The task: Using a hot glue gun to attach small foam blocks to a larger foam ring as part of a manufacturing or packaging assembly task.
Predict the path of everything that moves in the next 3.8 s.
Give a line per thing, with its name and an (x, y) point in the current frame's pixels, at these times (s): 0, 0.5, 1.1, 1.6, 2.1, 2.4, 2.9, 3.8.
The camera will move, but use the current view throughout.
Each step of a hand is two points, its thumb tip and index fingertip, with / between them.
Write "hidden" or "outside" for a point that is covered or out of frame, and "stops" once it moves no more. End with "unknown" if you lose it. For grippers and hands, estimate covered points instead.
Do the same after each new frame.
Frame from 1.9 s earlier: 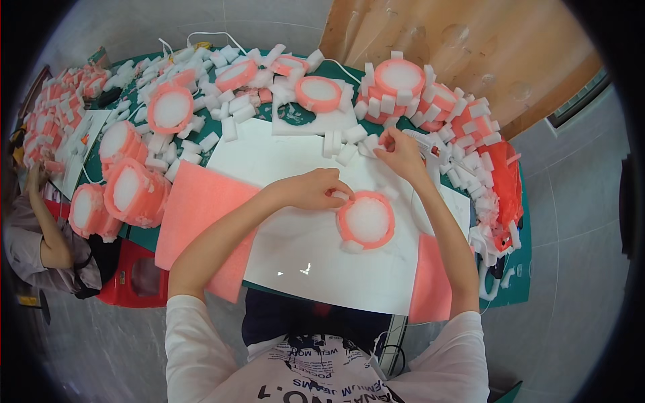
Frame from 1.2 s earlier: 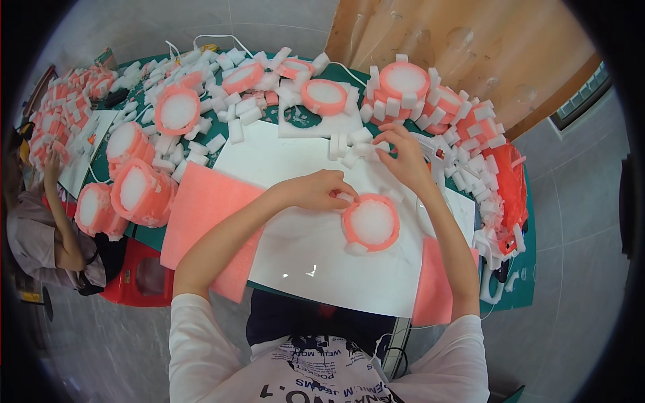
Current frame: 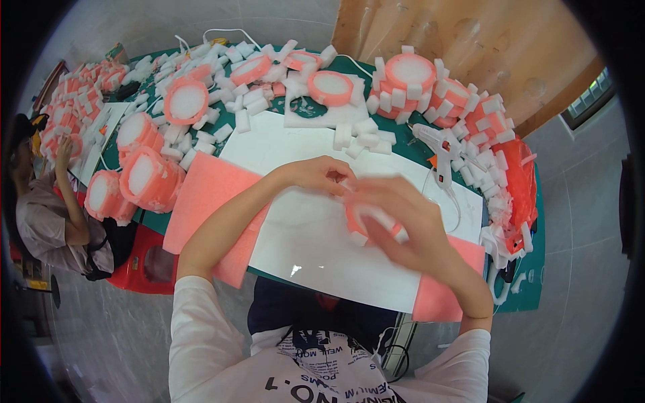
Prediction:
flat white foam piece: hidden (257, 98) (272, 102) (315, 120) hidden hidden hidden hidden
right hand: (366, 226)/(350, 200) (275, 110)/(259, 101) (289, 115)/(276, 112) (332, 137)/(322, 131) (279, 114)/(273, 102) (278, 104)/(270, 85) (288, 102)/(278, 92) (255, 96)/(244, 86)

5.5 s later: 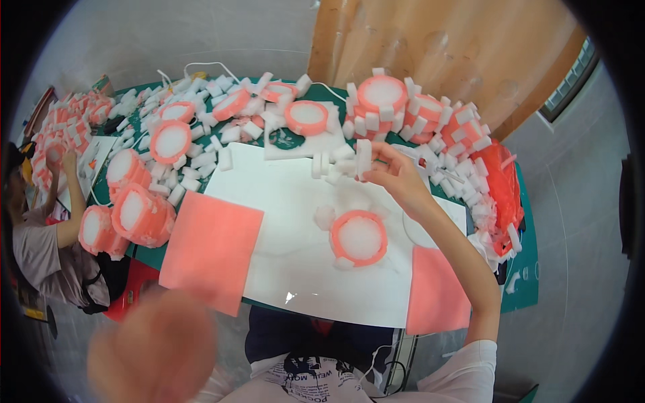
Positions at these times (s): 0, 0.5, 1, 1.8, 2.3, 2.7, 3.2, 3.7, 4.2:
small white foam block: (364, 159) (415, 215) (400, 239) (357, 243) (357, 237) (377, 238) (359, 241) (358, 241) (363, 233)
small white foam block: (324, 217) (324, 217) (324, 217) (328, 218) (326, 214) (325, 212) (328, 209) (331, 206) (334, 203)
right hand: (365, 177)/(359, 151) (409, 232)/(410, 207) (394, 249)/(394, 230) (357, 251)/(352, 237) (357, 247)/(352, 231) (378, 244)/(371, 230) (360, 248)/(354, 235) (354, 250)/(352, 238) (362, 244)/(358, 228)

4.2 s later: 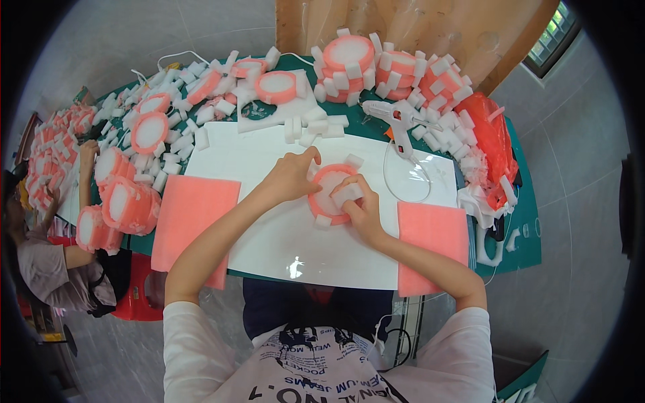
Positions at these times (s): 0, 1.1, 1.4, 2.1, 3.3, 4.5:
pink foam ring with white center: (336, 191) (322, 191) (323, 190) (322, 193) (319, 200) (318, 200)
small white foam block: (347, 194) (300, 285) (298, 271) (296, 275) (299, 255) (300, 249)
right hand: (346, 205)/(341, 189) (300, 288)/(295, 275) (293, 279)/(293, 264) (297, 282)/(294, 268) (300, 265)/(299, 249) (297, 257)/(298, 246)

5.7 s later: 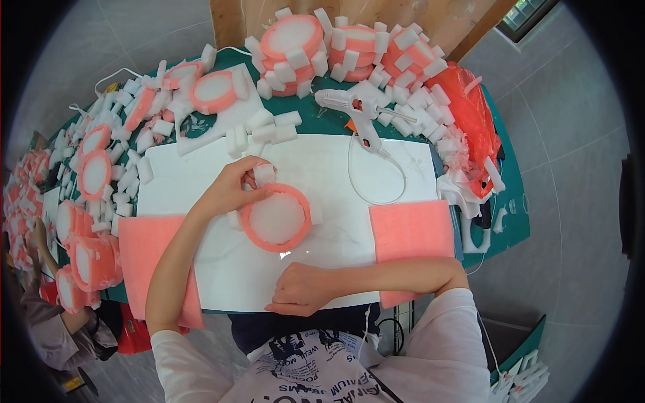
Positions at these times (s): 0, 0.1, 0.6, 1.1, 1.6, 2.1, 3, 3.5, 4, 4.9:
pink foam ring with white center: (276, 217) (276, 216) (276, 216) (278, 216) (276, 216) (278, 217) (279, 216) (281, 213) (286, 211) (290, 208)
small white foam block: (265, 174) (265, 173) (265, 173) (266, 173) (265, 172) (267, 173) (267, 172) (271, 170) (275, 168) (279, 166)
left hand: (269, 194)/(270, 172) (269, 194)/(270, 170) (269, 194)/(271, 171) (268, 194)/(270, 169) (267, 193)/(270, 168) (269, 193)/(270, 170) (269, 193)/(271, 169) (271, 190)/(275, 168) (276, 191)/(278, 165) (280, 190)/(282, 161)
right hand: (271, 310)/(295, 303) (270, 312)/(294, 306) (281, 328)/(294, 312) (283, 328)/(293, 311) (279, 334)/(304, 310) (285, 314)/(274, 309) (285, 312)/(287, 308) (286, 320)/(292, 316) (290, 340)/(286, 330) (372, 135)/(388, 120)

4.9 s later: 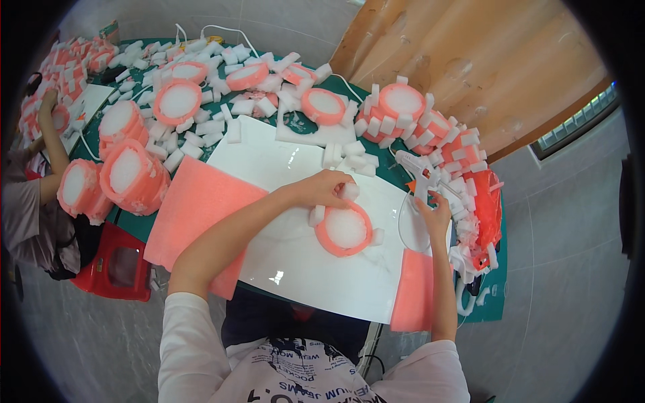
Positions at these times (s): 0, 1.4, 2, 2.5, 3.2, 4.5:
white hot glue gun: (420, 174) (427, 202) (389, 261) (387, 257) (388, 260) (386, 264)
right hand: (416, 199)/(430, 193) (429, 241)/(417, 209) (408, 286)/(388, 266) (408, 278)/(394, 263) (403, 279)/(398, 266) (403, 277)/(403, 269)

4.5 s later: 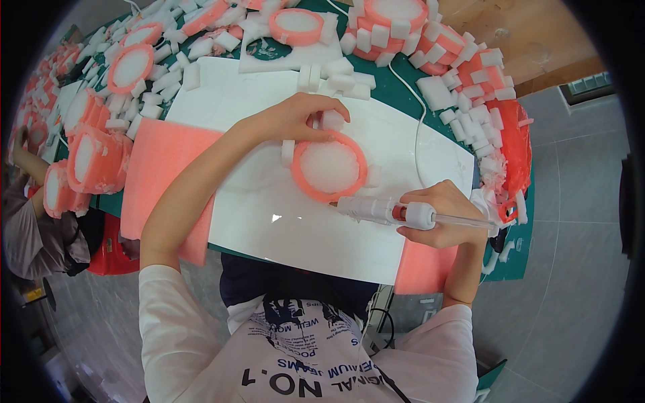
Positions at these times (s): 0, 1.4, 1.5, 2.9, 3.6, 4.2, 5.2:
white hot glue gun: (388, 212) (443, 102) (442, 101) (434, 100) stops
small white foam block: hidden hidden hidden (389, 190) (341, 217) (333, 208) (326, 208)
right hand: (408, 230)/(409, 220) (429, 118)/(431, 115) (427, 118)/(430, 115) (392, 206)/(385, 172) (340, 232)/(341, 214) (335, 219)/(335, 203) (334, 221)/(334, 214)

